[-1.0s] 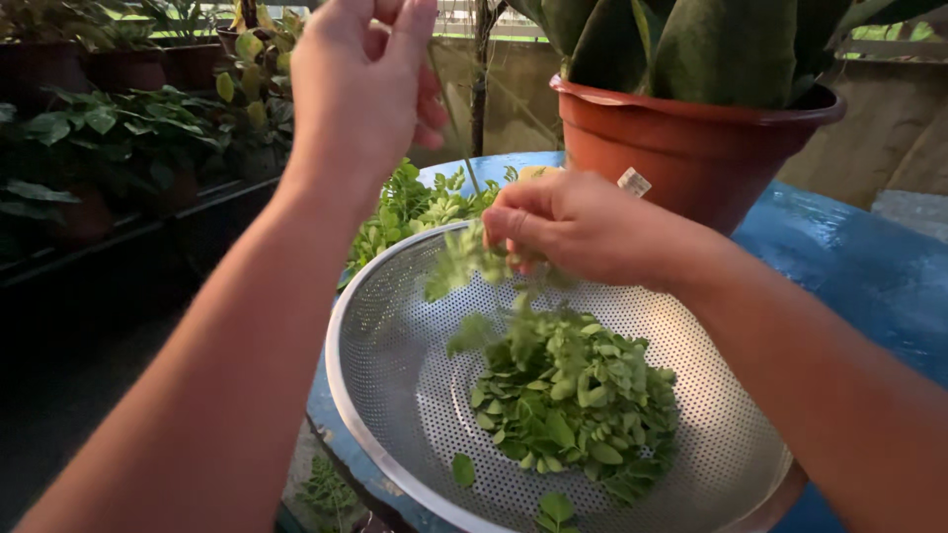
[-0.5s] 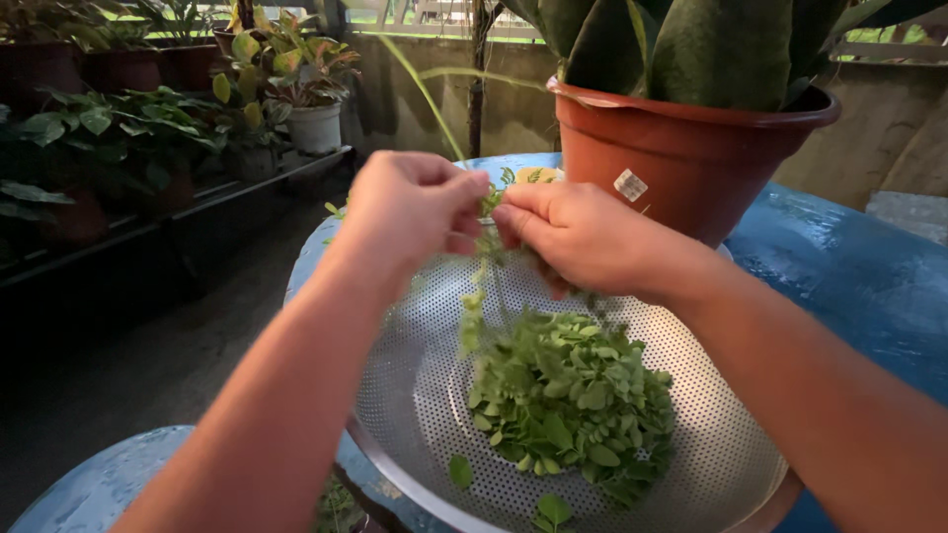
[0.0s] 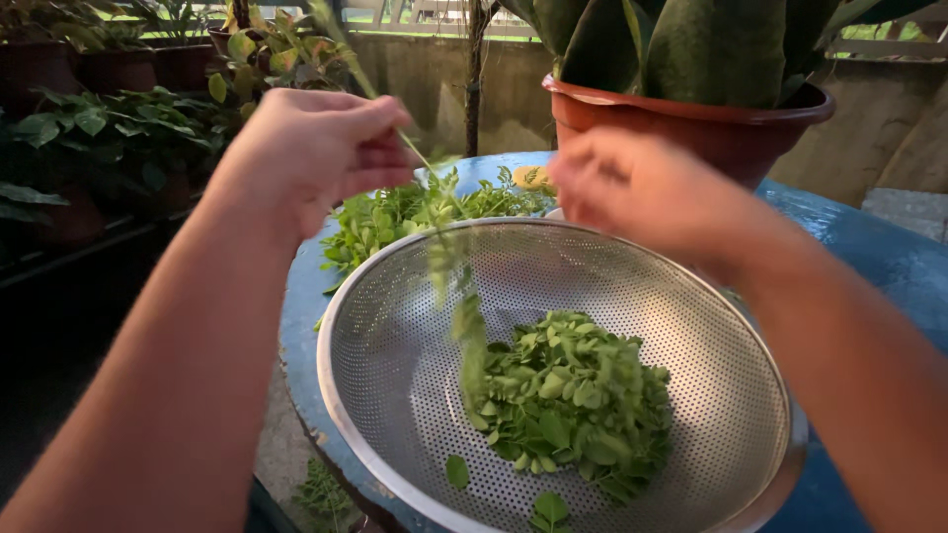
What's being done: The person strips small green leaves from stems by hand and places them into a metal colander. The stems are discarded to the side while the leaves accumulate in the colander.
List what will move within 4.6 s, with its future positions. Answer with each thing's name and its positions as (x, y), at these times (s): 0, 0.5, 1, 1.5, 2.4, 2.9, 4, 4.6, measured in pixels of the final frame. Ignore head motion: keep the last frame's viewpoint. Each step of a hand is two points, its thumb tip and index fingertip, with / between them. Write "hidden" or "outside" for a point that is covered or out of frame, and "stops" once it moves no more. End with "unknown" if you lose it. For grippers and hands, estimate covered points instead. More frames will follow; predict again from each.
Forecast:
thin green leafy sprig: (427, 166) (475, 162) (437, 111) (409, 130) (599, 124) (850, 290) stops
thin green leafy sprig: hidden hidden hidden hidden hidden (377, 224) (477, 170) (392, 167)
left hand: (391, 96)/(400, 119) (464, 123)/(485, 142) (415, 76)/(434, 95) (358, 78)/(375, 93) (395, 187)/(389, 186) (380, 276)/(370, 269) (501, 68)/(496, 83) (388, 43)/(384, 58)
right hand: (550, 174)/(540, 186) (515, 171)/(518, 214) (514, 179)/(492, 209) (536, 192)/(545, 236) (636, 137)/(652, 157) (655, 204)/(650, 204) (511, 113)/(489, 149) (557, 156)/(564, 205)

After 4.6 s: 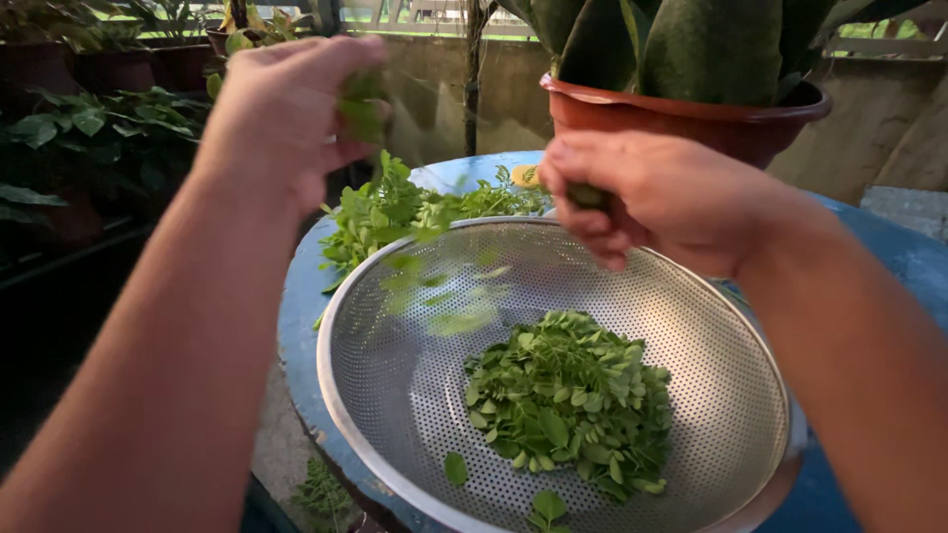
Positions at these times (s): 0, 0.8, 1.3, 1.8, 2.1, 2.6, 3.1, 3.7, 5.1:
thin green leafy sprig: (388, 163) (507, 178) (471, 174) (494, 182) (495, 173) (464, 173) (492, 159) (428, 110) (532, 157)
left hand: (383, 37)/(379, 52) (507, 99)/(492, 125) (449, 72)/(438, 105) (508, 147)/(489, 173) (502, 156)/(484, 179) (436, 126)/(439, 144) (501, 157)/(488, 168) (440, 114)/(439, 131) (525, 165)/(511, 191)
right hand: (554, 151)/(560, 200) (517, 121)/(505, 170) (510, 199)/(494, 220) (504, 185)/(488, 202) (506, 174)/(504, 187) (562, 182)/(548, 181) (511, 171)/(510, 210) (516, 183)/(503, 208) (575, 128)/(558, 150)

